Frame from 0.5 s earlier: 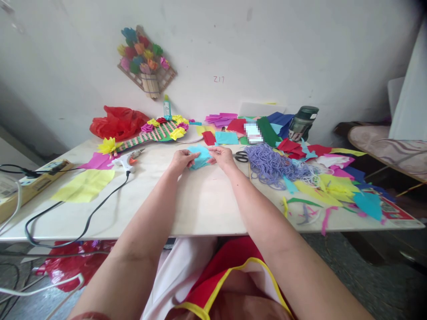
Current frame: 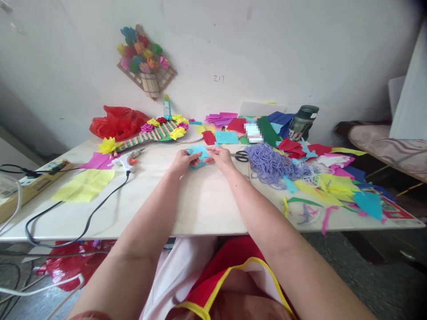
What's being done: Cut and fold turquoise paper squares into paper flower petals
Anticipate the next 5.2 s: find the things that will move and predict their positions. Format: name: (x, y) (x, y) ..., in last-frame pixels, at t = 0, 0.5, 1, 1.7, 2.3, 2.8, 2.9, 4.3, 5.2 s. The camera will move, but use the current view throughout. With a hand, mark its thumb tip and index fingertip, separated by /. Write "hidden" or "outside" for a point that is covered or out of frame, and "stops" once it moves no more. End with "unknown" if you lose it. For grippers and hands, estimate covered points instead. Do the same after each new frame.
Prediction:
left hand: (202, 153)/(198, 158) (204, 158)/(199, 160) (206, 156)/(200, 159) (204, 151)/(199, 155) (201, 148)/(194, 157) (199, 147)/(197, 155) (201, 150)/(197, 156) (204, 152)/(200, 155) (195, 143)/(196, 148)
right hand: (207, 152)/(205, 149) (203, 159)/(206, 162) (204, 159)/(207, 162) (200, 158)/(203, 162) (201, 157)/(204, 162) (204, 155)/(207, 159) (203, 154)/(206, 159) (201, 158)/(203, 162) (205, 156)/(205, 152)

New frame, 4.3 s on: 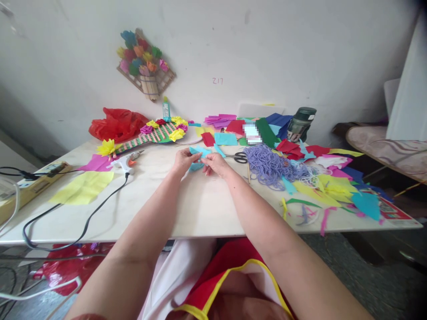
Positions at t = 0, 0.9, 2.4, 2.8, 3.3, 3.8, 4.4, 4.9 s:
folded turquoise paper petal: (202, 154) (199, 153) (218, 151) (218, 151) (218, 151) (218, 151) hidden hidden
left hand: (203, 154)/(199, 156) (194, 145)/(195, 150) (182, 146)/(183, 149) (182, 145)/(183, 148) (181, 144)/(182, 148) (180, 146)/(179, 145) (186, 153)/(185, 144) (186, 153)/(189, 150)
right hand: (200, 159)/(202, 164) (204, 158)/(204, 154) (200, 163)/(199, 161) (195, 168)/(196, 168) (200, 161)/(200, 162) (204, 155)/(202, 159) (206, 152)/(206, 154) (206, 150)/(206, 154)

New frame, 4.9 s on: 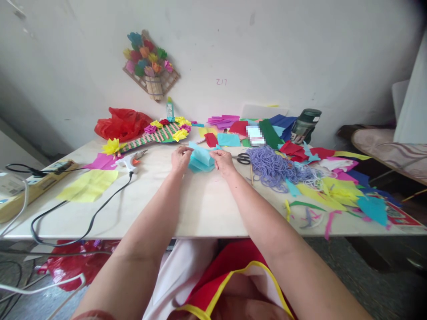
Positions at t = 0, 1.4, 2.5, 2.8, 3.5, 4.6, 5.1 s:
turquoise paper square: (202, 157) (205, 157) (210, 159) (209, 160) (207, 166) (207, 171) (207, 171)
left hand: (189, 153)/(193, 150) (196, 149)/(198, 149) (201, 162)/(200, 161) (200, 159)/(199, 160) (196, 151)/(200, 155) (203, 164)/(199, 163) (202, 163)/(200, 160)
right hand: (209, 151)/(210, 154) (217, 145)/(216, 151) (223, 151)/(218, 150) (220, 151)/(218, 150) (213, 157)/(216, 156) (211, 163)/(214, 161) (211, 161)/(214, 159)

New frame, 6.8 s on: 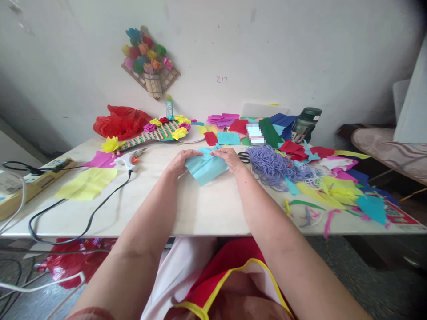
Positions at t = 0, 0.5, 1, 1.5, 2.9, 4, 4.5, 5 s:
turquoise paper square: (206, 167) (206, 169) (206, 169) (207, 176) (207, 174) (206, 174) (207, 166) (207, 170)
left hand: (197, 155)/(201, 155) (200, 156)/(200, 157) (196, 150)/(200, 157) (206, 163)/(201, 166) (205, 161)/(195, 165) (210, 162)/(203, 164) (204, 151)/(201, 155) (204, 155)/(197, 162)
right hand: (214, 152)/(211, 154) (211, 157)/(210, 153) (211, 157)/(209, 154) (208, 163)/(204, 159) (208, 158)/(213, 161) stops

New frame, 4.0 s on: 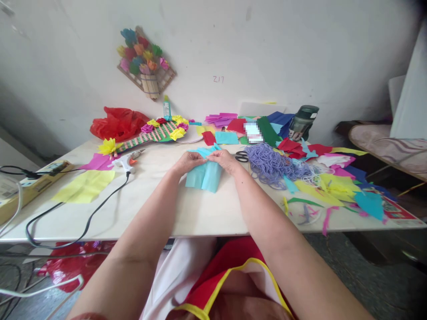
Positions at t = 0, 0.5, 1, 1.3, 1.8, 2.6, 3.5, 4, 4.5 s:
left hand: (208, 162)/(201, 164) (201, 151)/(199, 155) (202, 155)/(195, 162) (203, 156)/(195, 163) (200, 155)/(198, 160) (199, 154)/(196, 157) (197, 154)/(193, 158) (201, 154)/(193, 160) (203, 156)/(197, 160)
right hand: (205, 156)/(209, 160) (207, 154)/(208, 153) (206, 157)/(207, 155) (207, 156)/(208, 155) (205, 158)/(208, 157) (208, 157)/(204, 153) (205, 156)/(202, 157) (204, 158)/(202, 159) (206, 155)/(209, 160)

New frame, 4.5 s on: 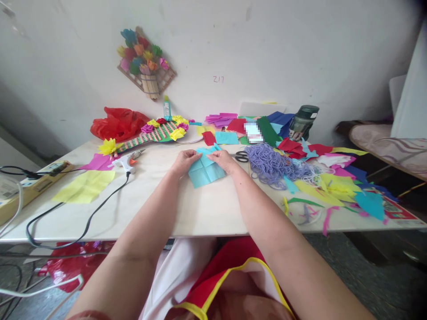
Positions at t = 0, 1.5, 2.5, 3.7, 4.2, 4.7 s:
left hand: (202, 156)/(197, 160) (203, 156)/(199, 159) (204, 158)/(199, 161) (196, 149)/(191, 158) stops

